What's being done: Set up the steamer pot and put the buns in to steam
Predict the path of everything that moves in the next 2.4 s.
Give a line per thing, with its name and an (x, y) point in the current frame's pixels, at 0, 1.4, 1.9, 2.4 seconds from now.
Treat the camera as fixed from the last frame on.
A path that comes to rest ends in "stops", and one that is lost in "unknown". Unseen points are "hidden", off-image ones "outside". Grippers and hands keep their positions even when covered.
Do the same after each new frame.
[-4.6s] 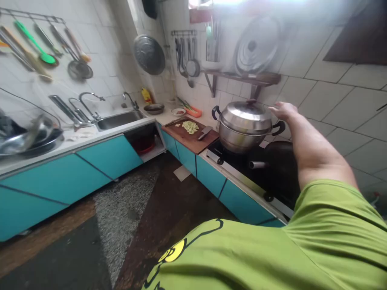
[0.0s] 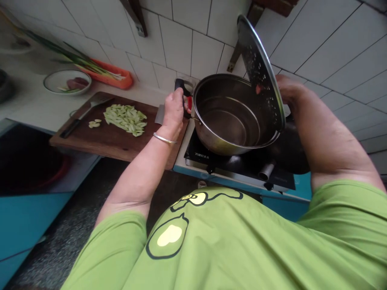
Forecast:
glass jug with red handle: (189, 95) hidden (161, 63) (172, 46)

